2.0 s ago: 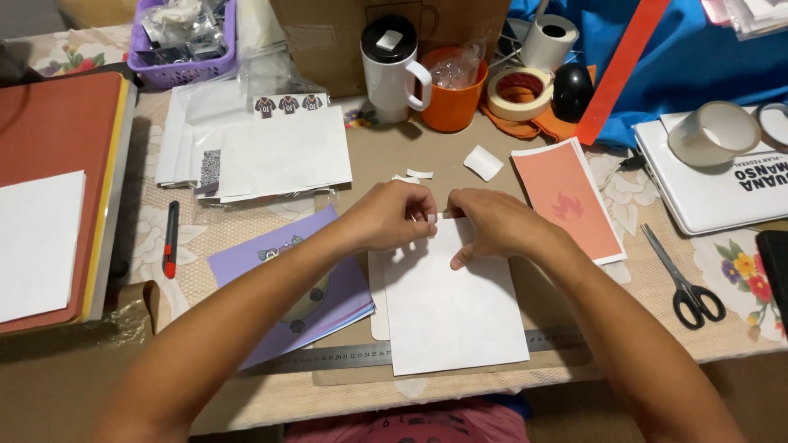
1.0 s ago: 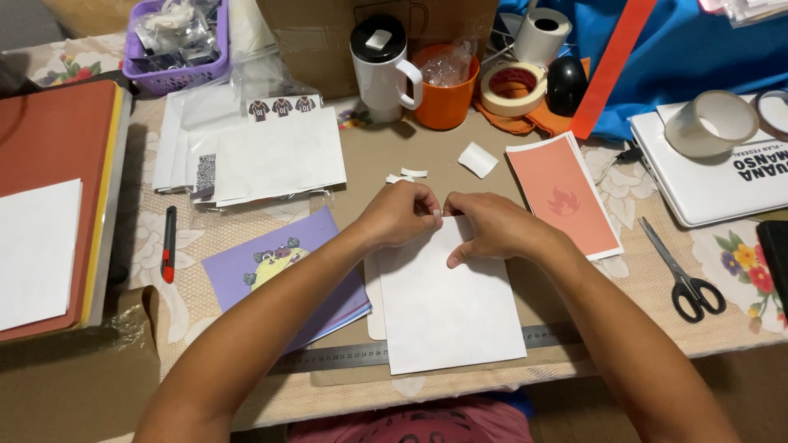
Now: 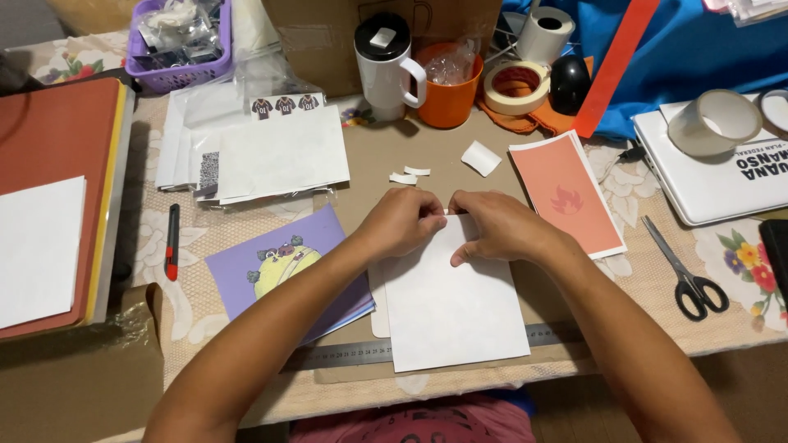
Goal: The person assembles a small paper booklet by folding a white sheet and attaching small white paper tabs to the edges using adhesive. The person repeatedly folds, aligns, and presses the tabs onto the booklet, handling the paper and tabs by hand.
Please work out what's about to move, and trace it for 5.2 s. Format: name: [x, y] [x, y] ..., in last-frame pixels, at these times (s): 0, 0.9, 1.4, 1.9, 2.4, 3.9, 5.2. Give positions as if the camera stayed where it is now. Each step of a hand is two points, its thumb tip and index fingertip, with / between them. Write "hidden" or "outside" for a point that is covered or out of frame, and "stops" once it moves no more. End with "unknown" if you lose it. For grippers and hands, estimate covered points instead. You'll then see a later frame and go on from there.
white paper sheet: [453, 293] [453, 286] [448, 243] [452, 231] [443, 252] [450, 286] [448, 281]
small white adhesive tab: [417, 171] [417, 171] [417, 171] [417, 171] [417, 171] [417, 171] [430, 274]
left hand: [438, 218]/[440, 219] [439, 218]/[432, 223] [419, 187]/[419, 193] [382, 195]/[383, 202] [394, 277]/[392, 254] [421, 309]/[426, 290] [416, 278]/[426, 270]
right hand: [457, 266]/[455, 218] [477, 243]/[484, 197] [489, 238]/[487, 226] [539, 253]/[531, 215] [507, 249]/[503, 199] [447, 258]/[425, 216] [431, 293]/[434, 283]

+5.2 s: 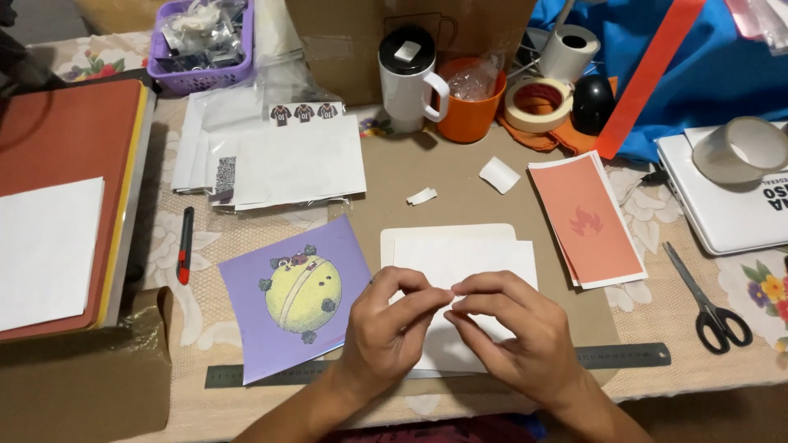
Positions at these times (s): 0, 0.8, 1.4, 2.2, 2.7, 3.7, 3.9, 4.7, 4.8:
small white adhesive tab: [452, 297] [445, 356] [487, 357] [552, 360] [463, 330] [469, 228] [468, 229] [474, 224] [477, 225]
left hand: [436, 299]/[447, 291] [439, 355]/[441, 364] [461, 354]/[458, 360] [525, 86]/[536, 100] [464, 335]/[470, 336] [461, 235]/[467, 234] [461, 238]/[468, 235] [468, 239]/[472, 206] [471, 239]/[474, 213]
right hand: [452, 315]/[455, 306] [457, 360]/[456, 356] [519, 348]/[511, 346] [558, 373]/[548, 361] [471, 370]/[463, 352] [486, 289]/[488, 238] [485, 293]/[486, 238] [481, 259]/[489, 247] [481, 259]/[491, 245]

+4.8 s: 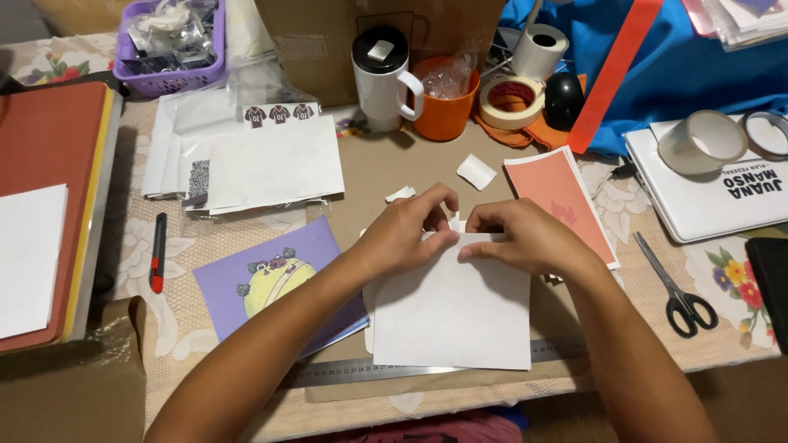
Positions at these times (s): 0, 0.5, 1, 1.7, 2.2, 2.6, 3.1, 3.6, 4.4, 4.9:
white paper sheet: [451, 299] [455, 308] [455, 309] [457, 199] [443, 244] [449, 260] [451, 266] [452, 261] [455, 265] [478, 303]
small white adhesive tab: [457, 224] [466, 254] hidden hidden hidden hidden hidden hidden hidden hidden
left hand: [451, 238]/[453, 213] [457, 255]/[461, 253] [462, 266]/[444, 265] [384, 181]/[379, 187] [369, 256]/[365, 252] [377, 280]/[374, 283] [385, 289]/[382, 300] [397, 294]/[379, 321] [406, 310]/[384, 336] [431, 346]/[433, 342]
right hand: [462, 258]/[471, 244] [472, 268]/[482, 255] [474, 269]/[475, 247] [528, 258]/[527, 234] [514, 257]/[512, 232] [533, 258]/[532, 239] [529, 263]/[539, 240] [530, 254]/[535, 240] [533, 250]/[540, 243] [552, 281]/[558, 272]

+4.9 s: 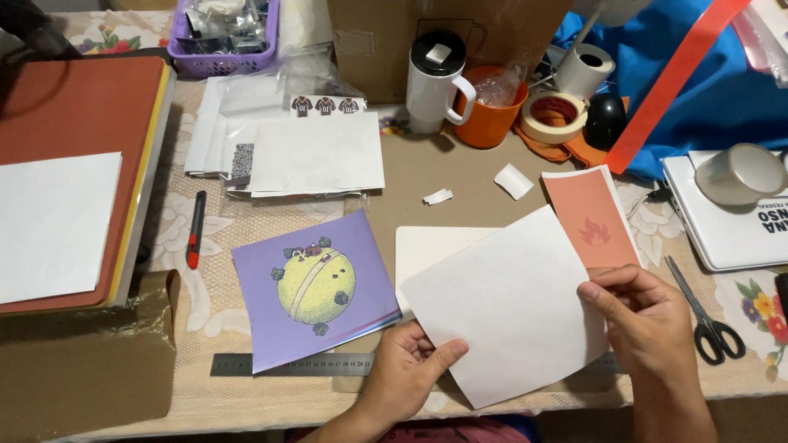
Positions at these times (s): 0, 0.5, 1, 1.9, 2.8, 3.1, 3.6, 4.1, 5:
white paper sheet: [507, 308] [501, 320] [517, 343] [427, 322] [451, 319] [299, 272] [50, 221] [62, 228] [62, 228]
purple illustrated sheet with white back: [315, 288] [315, 288] [315, 288] [315, 288] [315, 288] [315, 288] [315, 288] [315, 288] [317, 308]
left hand: [464, 345]/[464, 341] [455, 346]/[454, 328] [481, 379]/[481, 354] [399, 368]/[397, 323] [425, 373]/[402, 322] [264, 332]/[233, 283] outside [121, 319]/[19, 316] [261, 280]/[247, 256]
right hand: [586, 293]/[592, 284] [587, 323]/[593, 309] [617, 343]/[634, 324] [551, 308]/[546, 266] [553, 364]/[569, 325] [512, 367]/[519, 319] [467, 369]/[462, 332] [456, 361]/[455, 336] [414, 345]/[415, 332]

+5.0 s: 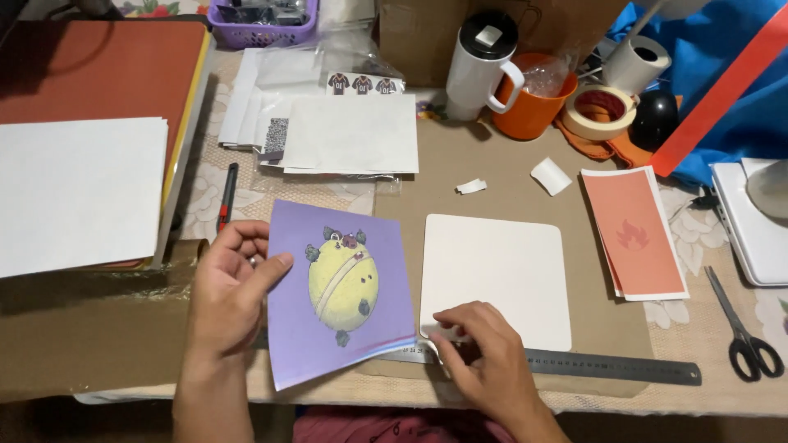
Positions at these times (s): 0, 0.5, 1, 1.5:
purple illustrated sheet with white back: [341, 290] [522, 276] [522, 302] [490, 294]
left hand: [288, 258]/[275, 233] [531, 335]/[504, 264] [501, 339]/[512, 333] [442, 320]/[460, 314]
right hand: [434, 336]/[436, 323] [509, 336]/[513, 312] [567, 366]/[589, 333] [556, 335]/[553, 307]

